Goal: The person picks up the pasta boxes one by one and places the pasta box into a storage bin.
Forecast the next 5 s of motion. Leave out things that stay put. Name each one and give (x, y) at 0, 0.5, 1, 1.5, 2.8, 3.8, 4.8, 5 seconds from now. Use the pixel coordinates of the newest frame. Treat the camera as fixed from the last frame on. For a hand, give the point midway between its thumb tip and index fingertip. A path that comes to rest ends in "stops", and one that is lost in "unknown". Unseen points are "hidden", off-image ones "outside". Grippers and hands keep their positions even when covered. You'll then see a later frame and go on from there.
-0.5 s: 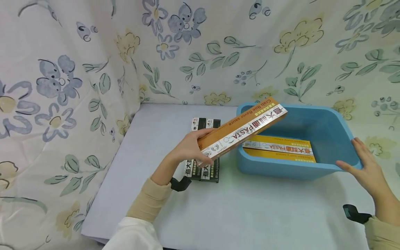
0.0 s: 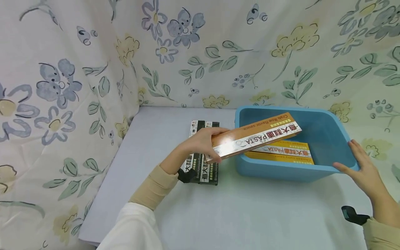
orange and white pasta box: (254, 136) (259, 137) (267, 137) (279, 145) (286, 152) (287, 155) (281, 157) (281, 157)
left hand: (227, 146) (234, 142) (247, 138) (264, 142) (281, 148) (287, 154) (264, 142) (241, 146)

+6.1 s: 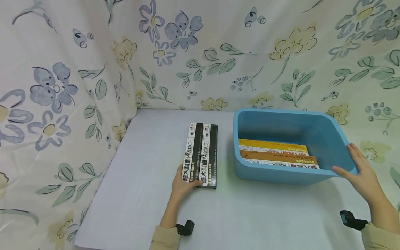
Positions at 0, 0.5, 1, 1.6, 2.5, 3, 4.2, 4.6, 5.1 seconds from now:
black and white pasta box: (193, 153) (192, 152) (190, 153) (190, 153) (189, 154) (188, 153) (193, 135) (200, 131) (211, 127)
left hand: (190, 173) (186, 171) (184, 170) (184, 171) (182, 171) (182, 171) (183, 157) (188, 153) (194, 149)

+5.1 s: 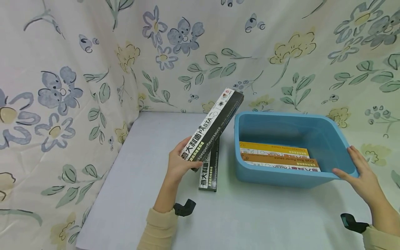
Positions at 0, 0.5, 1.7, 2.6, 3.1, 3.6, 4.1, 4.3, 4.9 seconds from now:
black and white pasta box: (212, 128) (222, 125) (242, 122) (270, 131) (271, 134) (271, 138) (282, 143) (283, 144) (278, 147)
left hand: (196, 151) (200, 144) (217, 135) (248, 132) (257, 131) (262, 135) (273, 138) (275, 138) (276, 135)

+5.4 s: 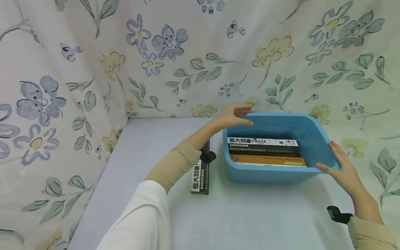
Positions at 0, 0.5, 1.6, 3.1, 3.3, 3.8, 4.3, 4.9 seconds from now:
black and white pasta box: (201, 164) (201, 164) (201, 164) (200, 161) (200, 162) (198, 163) (196, 161) (189, 153)
left hand: (253, 115) (219, 128) (193, 172) (198, 178) (196, 179) (194, 180) (191, 179) (184, 173)

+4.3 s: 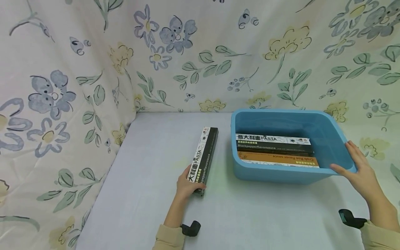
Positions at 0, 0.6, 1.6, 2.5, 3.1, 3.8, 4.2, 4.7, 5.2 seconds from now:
black and white pasta box: (202, 160) (196, 151) (201, 140) (224, 140) (253, 139) (277, 146) (278, 148) (285, 154) (282, 158)
left hand: (198, 176) (191, 170) (193, 163) (205, 161) (224, 150) (254, 146) (266, 145) (272, 151) (282, 145)

